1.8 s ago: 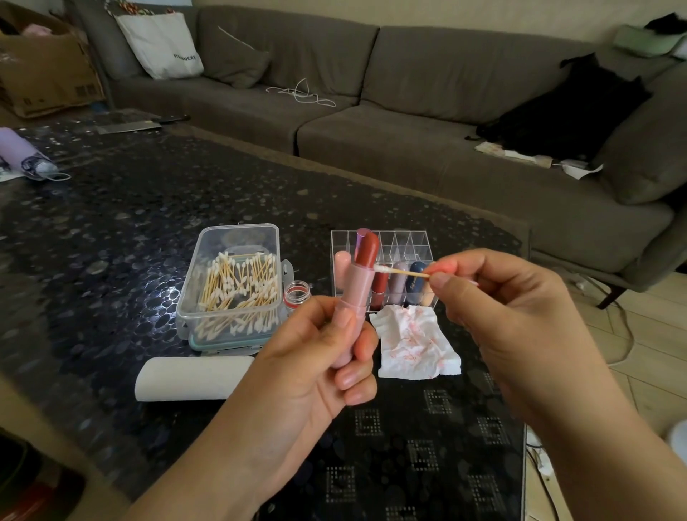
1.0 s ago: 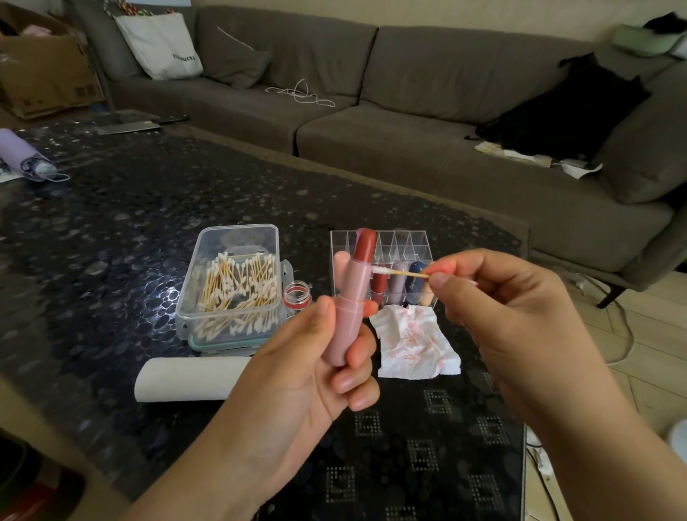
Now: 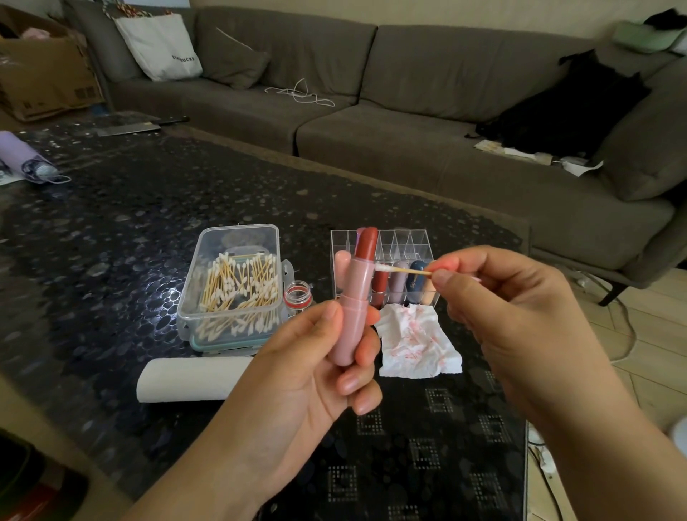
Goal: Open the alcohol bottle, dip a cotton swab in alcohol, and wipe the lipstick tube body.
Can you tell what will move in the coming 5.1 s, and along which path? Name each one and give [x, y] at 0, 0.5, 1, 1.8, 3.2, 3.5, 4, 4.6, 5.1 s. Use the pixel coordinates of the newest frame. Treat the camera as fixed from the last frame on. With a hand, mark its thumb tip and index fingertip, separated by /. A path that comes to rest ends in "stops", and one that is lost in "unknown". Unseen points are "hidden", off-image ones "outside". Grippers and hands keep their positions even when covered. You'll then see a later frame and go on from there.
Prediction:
light pink lipstick tube: [354, 298] [353, 298] [343, 293] [353, 296] [346, 292] [346, 292] [340, 294] [345, 295] [345, 285]
wooden cotton swab: [424, 274] [421, 275] [407, 291] [403, 297] [405, 274] [402, 276] [382, 303] [394, 297] [395, 285]
left hand: [348, 310]/[391, 322] [343, 306]/[391, 319] [338, 302]/[381, 317] [356, 316]/[366, 344] [369, 329]/[356, 304] [369, 334]/[353, 313] [360, 321]/[331, 308] [340, 311]/[321, 315] [356, 316]/[340, 303]
right hand: [425, 271]/[421, 273] [420, 275]/[415, 279] [409, 291]/[406, 296] [405, 300]/[400, 303] [405, 287]/[405, 290] [407, 290]/[402, 302] [388, 314]/[394, 332] [396, 308]/[400, 328] [404, 298]/[393, 302]

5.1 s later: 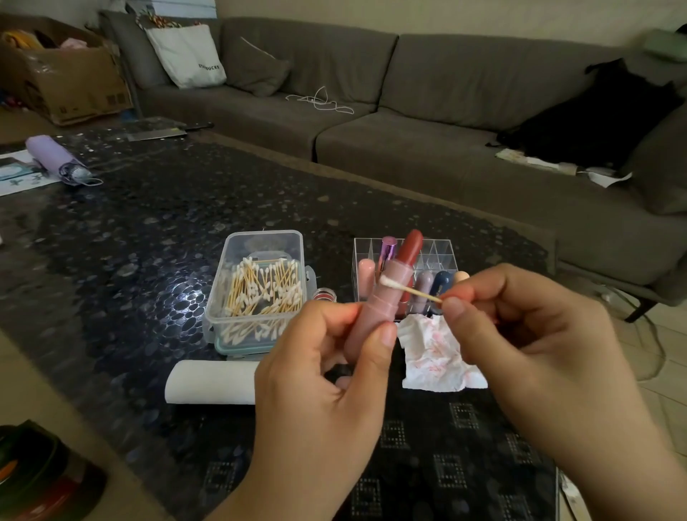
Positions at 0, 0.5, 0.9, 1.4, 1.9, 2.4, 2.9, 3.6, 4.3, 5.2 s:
wooden cotton swab: [437, 300] [441, 295] [438, 305] [452, 305] [446, 306] [456, 303] stops
left hand: [396, 330]/[377, 315] [373, 313]/[405, 327] [389, 328]/[401, 327] [387, 315]/[427, 324] [378, 319]/[426, 326] [380, 323]/[436, 330] [401, 333]/[399, 328] [383, 310]/[418, 322] [387, 332]/[400, 316] [365, 310]/[422, 324]
right hand: [448, 314]/[434, 316] [453, 300]/[437, 313] [452, 309]/[433, 317] [446, 307]/[445, 319] [446, 313]/[439, 323] [461, 299]/[450, 313] [455, 301]/[446, 317] [453, 303]/[449, 323] [457, 304]/[449, 320] [459, 304]/[448, 320]

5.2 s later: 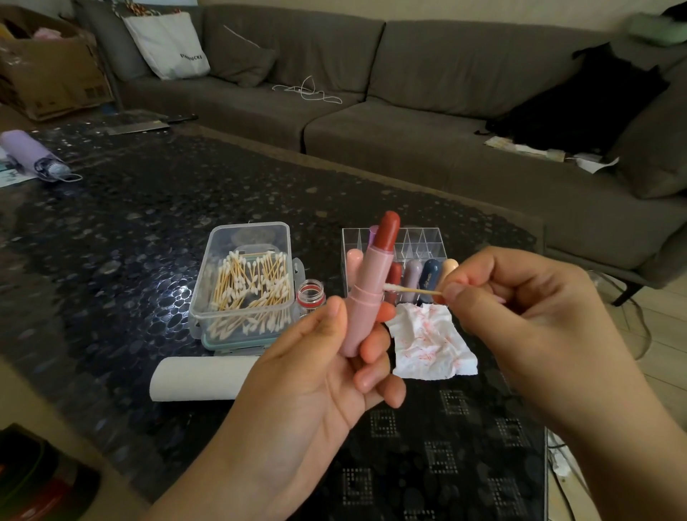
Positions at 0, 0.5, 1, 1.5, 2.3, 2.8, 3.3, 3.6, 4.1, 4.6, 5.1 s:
light pink lipstick tube: [369, 284] [373, 287] [367, 287] [368, 288] [355, 279] [353, 280] [358, 282] stops
wooden cotton swab: [439, 293] [442, 294] [440, 294] [439, 294] [430, 297] [424, 298] [426, 297] [421, 299] [422, 297] stops
left hand: [346, 299]/[405, 312] [378, 312]/[390, 312] [352, 306]/[405, 321] [365, 304]/[391, 320] [343, 296]/[404, 315] [361, 304]/[369, 313] [347, 299]/[397, 315] [350, 305]/[402, 323] [367, 309]/[363, 320] [364, 303]/[382, 309] [339, 302]/[391, 334]
right hand: [442, 290]/[432, 307] [446, 291]/[434, 305] [441, 289]/[434, 308] [441, 291]/[433, 308] [424, 303]/[426, 313] [432, 307]/[417, 305] [432, 305]/[418, 304] [414, 308]/[415, 309] [424, 303]/[418, 311] [419, 304]/[418, 304] [435, 301]/[419, 305]

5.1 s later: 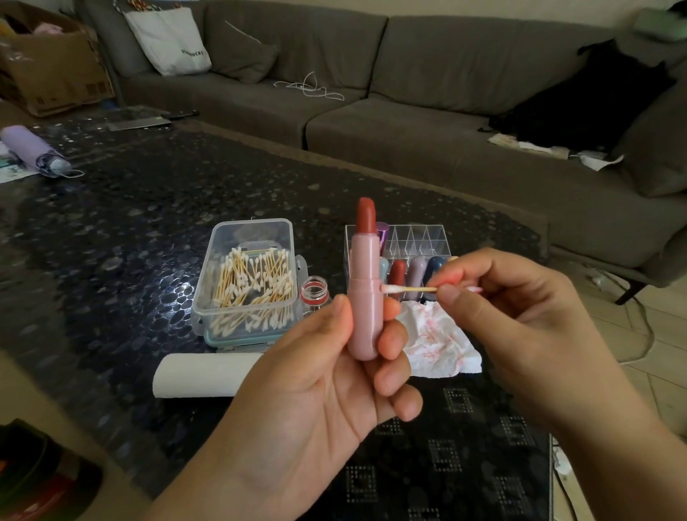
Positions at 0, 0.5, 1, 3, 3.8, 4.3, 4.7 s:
light pink lipstick tube: [366, 279] [369, 280] [373, 282] [366, 276] [383, 320] [372, 335] [373, 335]
wooden cotton swab: [432, 289] [429, 293] [430, 288] [448, 284] [561, 246] [549, 248] [533, 255]
left hand: [345, 299]/[398, 331] [391, 308]/[392, 317] [391, 311]/[398, 312] [358, 286]/[398, 335] [396, 337]/[397, 329] [383, 354]/[380, 361] [381, 358]/[370, 330]
right hand: [443, 298]/[427, 302] [433, 297]/[426, 304] [435, 296]/[429, 304] [461, 291]/[443, 295] [542, 265]/[565, 273] [531, 264]/[547, 275] [519, 269]/[528, 281]

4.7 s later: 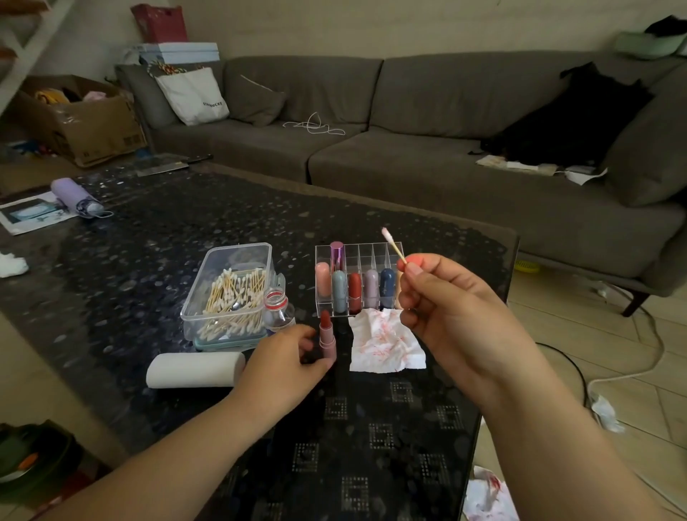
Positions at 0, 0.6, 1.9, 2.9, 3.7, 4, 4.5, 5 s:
light pink lipstick tube: [327, 336] [323, 338] [323, 338] [323, 338] [323, 338] [322, 337] [314, 323] [316, 324]
wooden cotton swab: [403, 258] [355, 285] [282, 321] [272, 317] [327, 377] stops
light pink lipstick cap: hidden [294, 298] [258, 319] [258, 322] [276, 335] [277, 334] [267, 343] [281, 353]
left hand: [330, 354]/[324, 331] [289, 306]/[310, 282] [263, 316]/[285, 317] [261, 321]/[283, 320] [285, 340]/[291, 326] [289, 335]/[284, 321] [311, 342]/[299, 332] [327, 346]/[320, 358]
right hand: [401, 270]/[391, 276] [374, 290]/[363, 301] [313, 326]/[311, 332] [305, 325]/[301, 333] [336, 365]/[338, 354] [312, 344]/[317, 334] [306, 317]/[315, 333] [307, 321]/[312, 338]

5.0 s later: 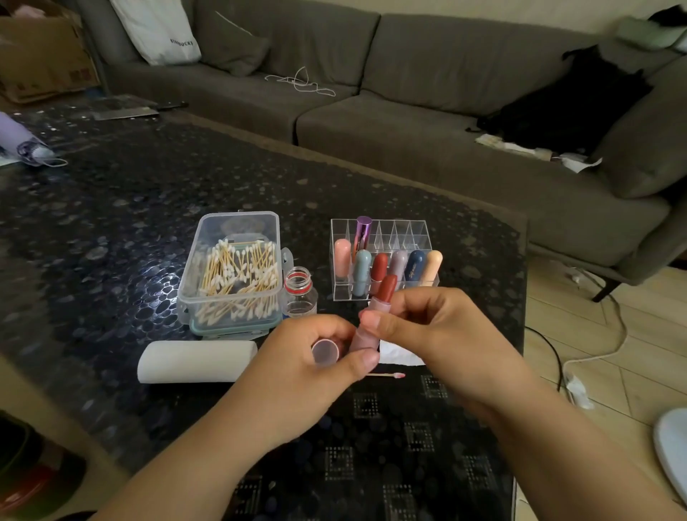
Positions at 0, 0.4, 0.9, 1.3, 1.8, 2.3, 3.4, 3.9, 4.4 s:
light pink lipstick tube: [372, 319] [365, 331] [360, 337] [357, 337] [371, 307] [347, 317] [345, 335] [362, 125] [331, 189]
light pink lipstick cap: [325, 351] [323, 356] [319, 356] [315, 354] [317, 321] [318, 311] [330, 306] [351, 181] [341, 217]
left hand: [382, 344]/[374, 360] [397, 380]/[381, 339] [388, 372]/[396, 362] [380, 365]/[393, 345] [321, 311]/[338, 314] [316, 296]/[328, 291] [348, 308]/[330, 284] [298, 216]/[295, 205] [302, 222]/[298, 217]
right hand: [363, 316]/[361, 334] [367, 319]/[359, 331] [369, 319]/[356, 328] [361, 320]/[354, 328] [381, 305]/[360, 301] [356, 333]/[350, 322] [327, 342]/[333, 323] [350, 177]/[358, 158] [339, 211]/[338, 217]

